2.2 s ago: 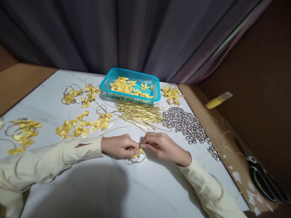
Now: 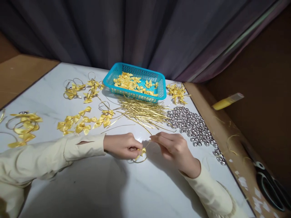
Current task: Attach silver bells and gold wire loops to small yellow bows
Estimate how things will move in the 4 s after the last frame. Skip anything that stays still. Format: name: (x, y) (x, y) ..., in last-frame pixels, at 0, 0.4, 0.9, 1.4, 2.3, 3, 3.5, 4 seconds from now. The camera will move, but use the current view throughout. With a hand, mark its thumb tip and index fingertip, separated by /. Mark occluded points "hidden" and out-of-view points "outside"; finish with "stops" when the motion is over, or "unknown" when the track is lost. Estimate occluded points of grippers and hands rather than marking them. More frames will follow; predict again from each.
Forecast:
left hand: (138, 152)/(132, 155) (140, 152)/(133, 155) (140, 151)/(134, 155) (142, 151)/(134, 154) (146, 148)/(134, 153) (147, 148)/(133, 153) (146, 156)/(133, 157) (144, 158)/(133, 159)
right hand: (162, 140)/(150, 142) (154, 142)/(150, 141) (156, 149)/(146, 152) (156, 150)/(147, 152) (150, 154)/(146, 152) (151, 152)/(144, 153) (145, 150)/(141, 155) (148, 144)/(145, 150)

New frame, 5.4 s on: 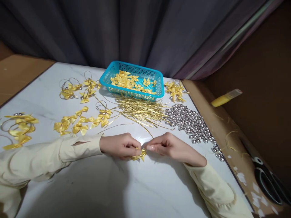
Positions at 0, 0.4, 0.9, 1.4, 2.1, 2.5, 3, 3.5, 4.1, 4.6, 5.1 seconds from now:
yellow bow with gold loop and silver bell: (140, 155) (139, 158) (139, 158) (139, 158) (140, 156) (141, 151) (141, 146) (141, 148) (143, 147) stops
left hand: (141, 154)/(131, 158) (138, 155)/(132, 159) (138, 154)/(132, 158) (138, 155)/(132, 158) (135, 154)/(127, 157) (142, 154)/(132, 151) (142, 141)/(132, 147) (143, 142)/(134, 149) (143, 140)/(137, 149) (142, 142)/(135, 149) (141, 142)/(134, 149)
right hand: (147, 147)/(145, 153) (143, 157)/(141, 160) (144, 153)/(143, 158) (142, 160)/(143, 162) (143, 158)/(144, 160) (145, 153)/(147, 156) (145, 147)/(146, 149) (144, 150)/(145, 152) (146, 148)/(147, 150) (145, 149)/(146, 151) (150, 149)/(146, 144)

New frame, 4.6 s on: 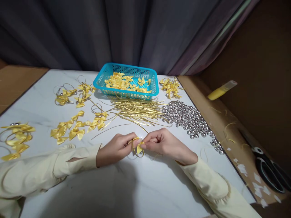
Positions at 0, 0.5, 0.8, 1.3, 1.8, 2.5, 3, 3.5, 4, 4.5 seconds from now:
yellow bow with gold loop and silver bell: (138, 147) (140, 146) (139, 147) (140, 157) (139, 157) (138, 161) (138, 162) (137, 161) stops
left hand: (138, 142)/(132, 149) (138, 142)/(131, 149) (139, 143)/(132, 150) (138, 154)/(132, 158) (140, 151)/(132, 156) (139, 156)/(130, 159) (140, 156)/(133, 161) (138, 156)/(130, 159) (136, 154)/(128, 157) (135, 154)/(127, 160)
right hand: (140, 148)/(143, 150) (146, 147)/(143, 143) (146, 145)/(146, 148) (150, 148)/(147, 151) (143, 150)/(145, 157) (143, 164)/(143, 169) (142, 164)/(145, 172) (141, 164)/(139, 169) (142, 166)/(145, 169) (144, 162)/(151, 167)

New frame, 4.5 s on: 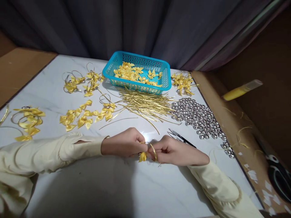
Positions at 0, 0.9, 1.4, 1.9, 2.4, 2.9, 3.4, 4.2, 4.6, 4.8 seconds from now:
yellow bow with gold loop and silver bell: (145, 154) (148, 155) (148, 151) (149, 150) (149, 152) (150, 153) (151, 151) stops
left hand: (144, 149)/(136, 154) (155, 152)/(139, 150) (151, 144)/(141, 148) (148, 143)/(142, 148) (148, 153)/(138, 153) (148, 147)/(139, 153) (149, 145)/(141, 151) (151, 143)/(142, 150) (152, 143)/(143, 149) (152, 145)/(142, 150)
right hand: (153, 158)/(160, 164) (156, 159)/(160, 168) (153, 158)/(151, 160) (152, 158)/(151, 157) (153, 158)/(153, 162) (152, 155)/(153, 160) (154, 149)/(157, 158) (153, 145)/(154, 155) (153, 145)/(155, 155) (154, 147)/(159, 155)

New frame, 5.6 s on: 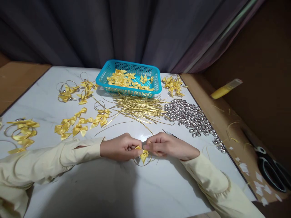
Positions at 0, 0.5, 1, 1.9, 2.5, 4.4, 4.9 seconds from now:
yellow bow with gold loop and silver bell: (143, 155) (142, 156) (143, 157) (141, 154) (146, 150) (142, 145) (142, 141)
left hand: (142, 152)/(132, 155) (141, 153)/(131, 155) (140, 152)/(133, 156) (138, 155)/(136, 157) (140, 147)/(133, 152) (138, 143)/(134, 148) (139, 139)/(132, 146)
right hand: (144, 149)/(158, 154) (144, 149)/(158, 155) (145, 156)/(150, 156) (147, 155)/(147, 158) (151, 151)/(150, 154) unknown

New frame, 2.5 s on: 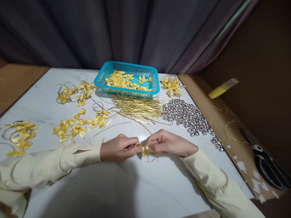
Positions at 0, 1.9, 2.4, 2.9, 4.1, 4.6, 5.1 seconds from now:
yellow bow with gold loop and silver bell: (145, 150) (140, 145) (141, 141) (139, 137) (135, 125) stops
needle with yellow thread: (153, 143) hidden hidden outside (218, 151) (229, 165) (235, 136)
left hand: (138, 147)/(131, 153) (137, 143)/(133, 148) (137, 139)/(131, 146) (136, 137)/(128, 141) (134, 123)/(128, 129) (135, 122)/(130, 127) (135, 124)/(128, 130)

